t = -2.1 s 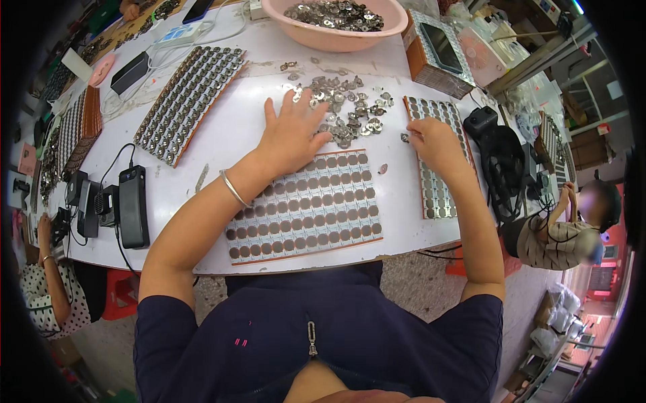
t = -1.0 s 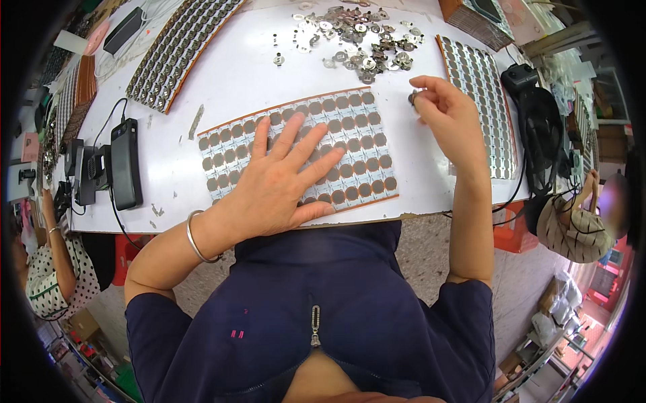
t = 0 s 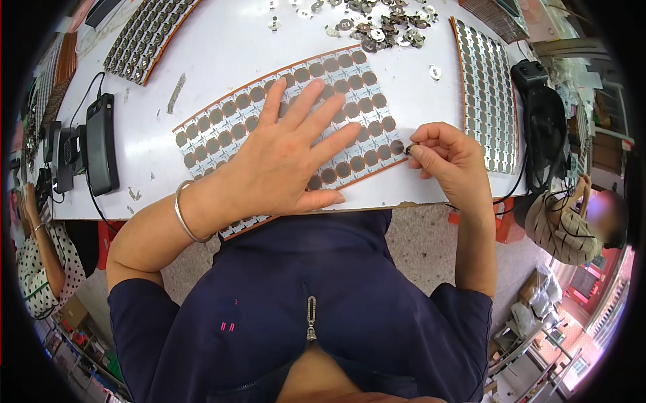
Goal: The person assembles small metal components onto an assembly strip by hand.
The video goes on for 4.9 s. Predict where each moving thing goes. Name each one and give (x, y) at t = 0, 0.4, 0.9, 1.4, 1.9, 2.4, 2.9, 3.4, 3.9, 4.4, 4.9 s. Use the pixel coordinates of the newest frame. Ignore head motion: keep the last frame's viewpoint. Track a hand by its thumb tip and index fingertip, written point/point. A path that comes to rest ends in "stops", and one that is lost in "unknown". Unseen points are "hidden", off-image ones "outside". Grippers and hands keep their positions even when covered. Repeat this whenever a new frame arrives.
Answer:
small round metal component: (410, 150) (408, 145) (396, 147) stops
small round metal component: (435, 73) (435, 73) (435, 73) (435, 73) (435, 73) (435, 73) (435, 73) (435, 73) (426, 85) (391, 126) (390, 124)
right hand: (416, 147)/(412, 137) (411, 143)/(408, 135) (400, 148)/(398, 141) (396, 157)/(398, 137) (396, 157)/(396, 136) (399, 155)/(404, 137) (399, 159)/(406, 144) (398, 156)/(409, 138) (423, 90)/(421, 83) (395, 129)/(393, 123) (394, 133)/(395, 116)

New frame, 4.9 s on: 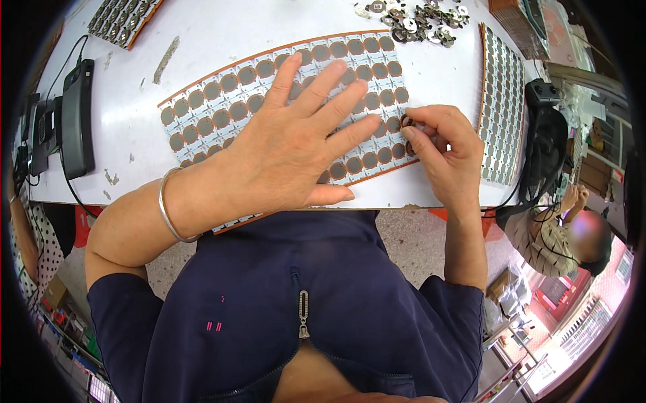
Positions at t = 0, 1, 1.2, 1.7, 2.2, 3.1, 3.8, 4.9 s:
small round metal component: hidden hidden hidden hidden hidden hidden (439, 98) (421, 97)
small round metal component: hidden hidden hidden hidden hidden (456, 48) (447, 59) (447, 59)
right hand: (406, 130)/(410, 113) (421, 89)/(423, 76) (415, 44)/(409, 36) (448, 49)/(444, 42) (432, 59)/(430, 47) (464, 59)/(464, 53) (471, 87)/(467, 74) (429, 98)/(422, 91)

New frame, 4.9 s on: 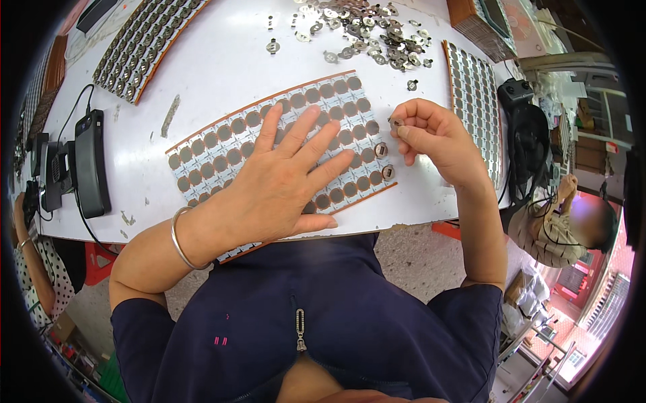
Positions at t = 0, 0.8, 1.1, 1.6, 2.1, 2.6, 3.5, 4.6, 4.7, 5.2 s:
small round metal component: (394, 125) (374, 129) stops
small round metal component: (412, 86) (412, 86) (412, 86) (412, 86) (412, 86) (414, 85) (368, 107) stops
right hand: (401, 125)/(394, 119) (384, 125)/(373, 117) (380, 129)/(375, 116) (373, 136)/(373, 121) (372, 137)/(374, 120) (415, 91)/(419, 80) (374, 105)/(375, 102) (367, 114)/(368, 98) (369, 114)/(369, 98) (343, 50)/(333, 45)

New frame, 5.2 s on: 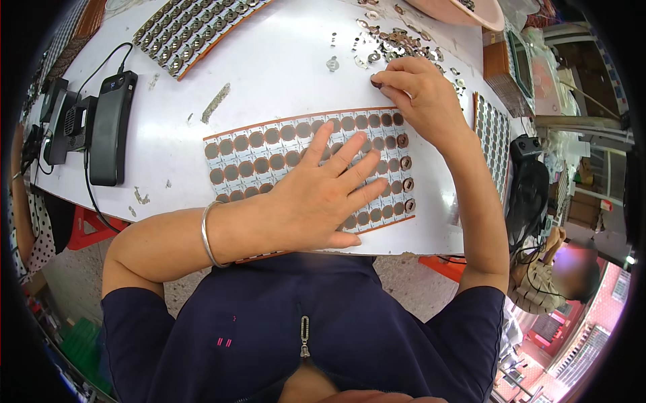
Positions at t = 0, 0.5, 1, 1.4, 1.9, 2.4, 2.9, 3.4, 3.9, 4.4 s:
small round metal component: (376, 83) (406, 121) (400, 120) stops
small round metal component: (332, 63) (332, 63) (332, 63) (332, 63) (332, 63) (332, 67) (393, 91) (389, 118) stops
right hand: (390, 83)/(382, 76) (414, 113)/(407, 117) (406, 117)/(401, 113) (397, 126)/(401, 114) (400, 124)/(404, 112) (343, 71)/(337, 63) (403, 91)/(396, 92) (391, 116)/(388, 110) (391, 117)/(388, 111) (390, 122)/(393, 112)

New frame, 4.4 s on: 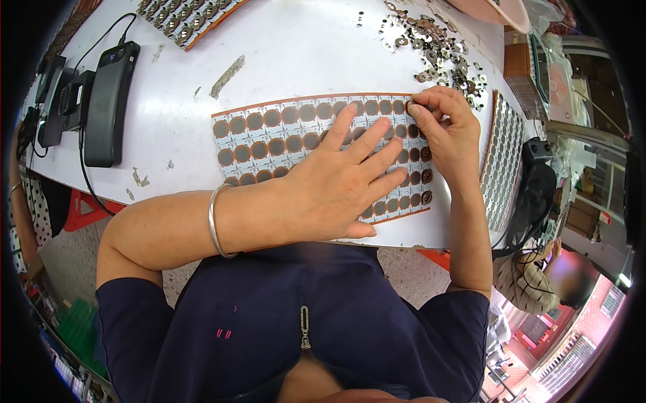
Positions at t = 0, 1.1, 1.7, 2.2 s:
small round metal component: (401, 42) (385, 41) (456, 136) (413, 129)
right hand: (412, 111)/(414, 100) (394, 45)/(387, 35) (458, 143)/(458, 132) (416, 127)/(418, 124)

